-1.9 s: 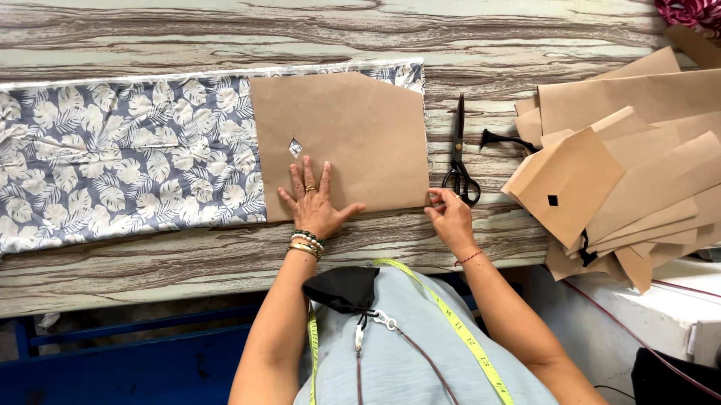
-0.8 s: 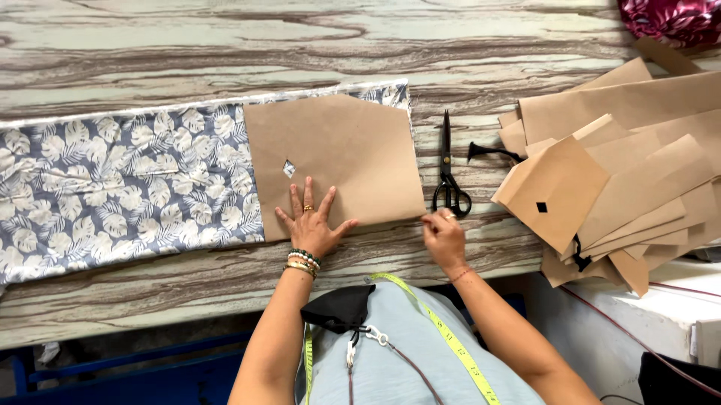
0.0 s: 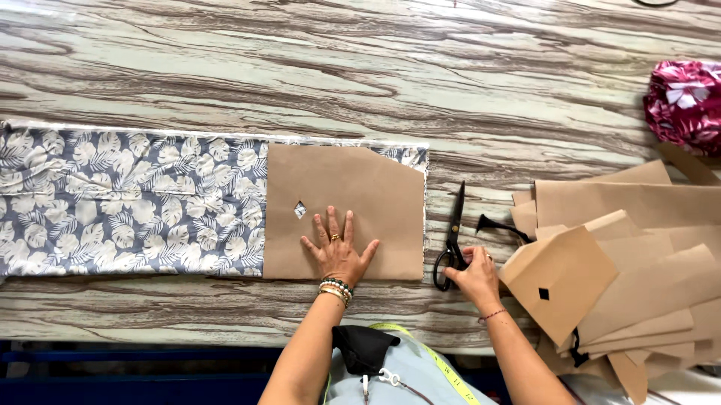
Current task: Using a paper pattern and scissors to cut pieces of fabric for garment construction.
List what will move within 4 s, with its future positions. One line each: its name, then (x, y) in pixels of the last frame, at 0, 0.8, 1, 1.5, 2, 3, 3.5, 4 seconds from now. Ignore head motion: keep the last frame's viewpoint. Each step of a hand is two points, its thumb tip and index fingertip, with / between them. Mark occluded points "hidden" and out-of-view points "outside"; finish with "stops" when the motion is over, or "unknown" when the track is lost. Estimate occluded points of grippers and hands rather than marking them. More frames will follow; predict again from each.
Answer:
black tailor's scissors: (453, 241) (475, 215) (477, 211) (481, 199) (468, 182) (454, 175) (451, 175) (437, 170)
right hand: (445, 272)/(465, 257) (500, 232)/(478, 227) (502, 236)/(485, 226) (494, 228)/(499, 220) (483, 207)/(486, 197) (465, 198)/(475, 192) (465, 198)/(476, 191) (449, 194)/(461, 185)

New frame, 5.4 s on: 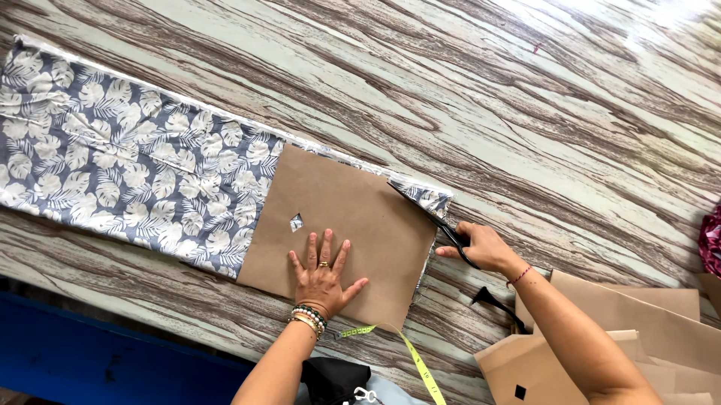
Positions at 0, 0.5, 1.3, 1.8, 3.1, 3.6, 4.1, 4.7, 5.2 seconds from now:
black tailor's scissors: (437, 222) (434, 220) (431, 209) (429, 188) (453, 217) (484, 247) stops
left hand: (365, 283)/(348, 242) (365, 283)/(348, 242) (364, 282)/(348, 243) (367, 282)/(348, 239) (364, 284)/(347, 246) (363, 291)/(348, 252) (250, 274)/(243, 262) (244, 272)/(242, 262) (241, 276)/(240, 265)
right hand: (440, 255)/(458, 246) (436, 251)/(457, 246) (442, 238)/(455, 232) (439, 217)/(461, 197) (468, 257)/(484, 241) (488, 286)/(501, 269) (402, 326)/(408, 322) (395, 334)/(401, 330) (393, 337)/(398, 334)

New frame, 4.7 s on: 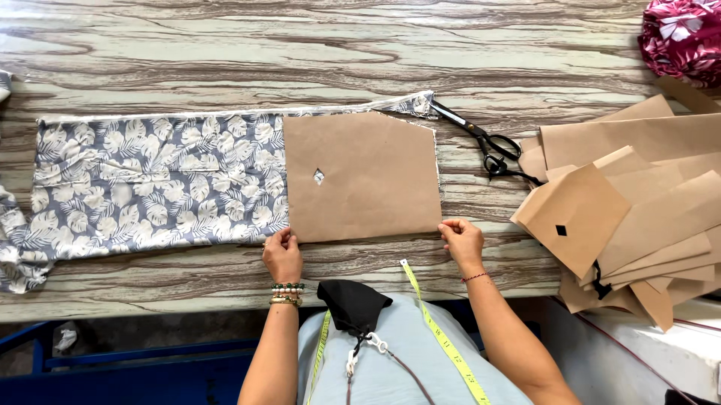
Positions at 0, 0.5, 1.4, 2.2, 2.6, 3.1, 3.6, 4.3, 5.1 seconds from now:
left hand: (295, 239)/(290, 231) (294, 242)/(290, 233) (289, 240)/(285, 237) (292, 246)/(285, 243) (291, 245)/(283, 242) (290, 247)/(284, 243) (291, 248)/(288, 244) (293, 249)/(292, 245) (321, 237)/(312, 222)
right hand: (441, 227)/(444, 224) (440, 232)/(444, 229) (441, 232)/(445, 229) (437, 236)/(445, 234) (439, 239)/(442, 237) stops

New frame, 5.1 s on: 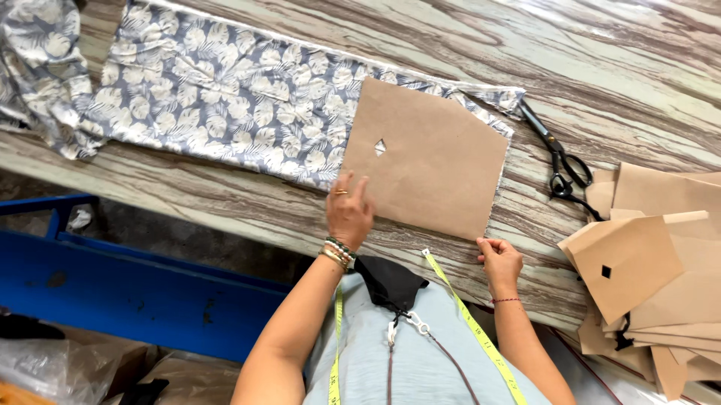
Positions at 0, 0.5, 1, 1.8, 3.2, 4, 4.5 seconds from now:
left hand: (369, 199)/(366, 180) (406, 207)/(397, 181) (408, 209)/(398, 182) (373, 214)/(355, 188) (343, 208)/(331, 191) (346, 209)/(333, 191) (423, 205)/(412, 179)
right hand: (480, 241)/(483, 243) (482, 242)/(484, 243) (485, 241)/(491, 240) (469, 232)/(481, 219) (474, 240)/(485, 235) (477, 240)/(486, 237) (480, 243)/(489, 240)

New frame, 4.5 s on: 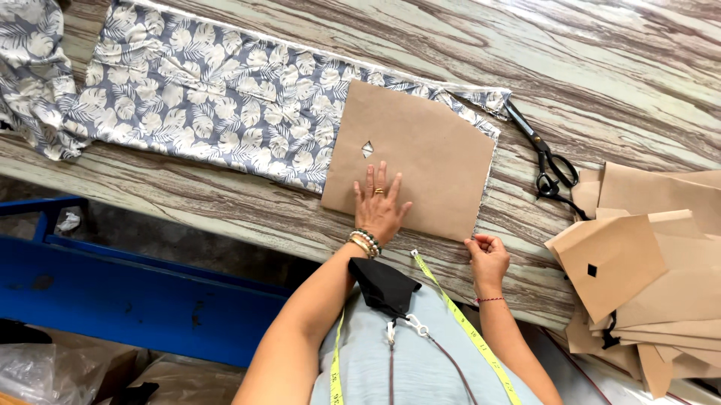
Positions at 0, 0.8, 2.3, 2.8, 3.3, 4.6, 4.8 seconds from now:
black tailor's scissors: (541, 147) (541, 147) (557, 156) (545, 152) (534, 141) (503, 128) (501, 127)
left hand: (409, 203)/(398, 177) (432, 193)/(407, 174) (435, 188)/(421, 157) stops
right hand: (467, 241)/(476, 238) (554, 193)/(566, 185) (575, 186)/(578, 178) (555, 179)/(563, 173) (541, 168)/(552, 163) (508, 154)/(522, 149) (506, 153)/(524, 149)

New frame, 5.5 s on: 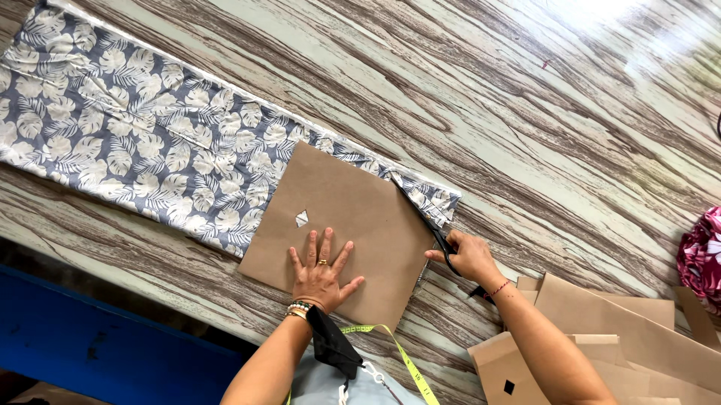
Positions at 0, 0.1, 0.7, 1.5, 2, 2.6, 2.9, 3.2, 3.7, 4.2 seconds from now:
black tailor's scissors: (430, 228) (431, 228) (420, 213) (433, 197) (419, 190) (403, 184) (403, 183) (385, 178) (378, 174) (367, 170)
right hand: (427, 254)/(449, 252) (428, 254)/(448, 251) (417, 241)/(439, 238) (447, 224)/(461, 212) (432, 218)/(447, 207) (415, 212)/(433, 201) (416, 210)/(434, 199) (397, 207)/(416, 195) (386, 202)/(408, 189) (378, 197)/(405, 181)

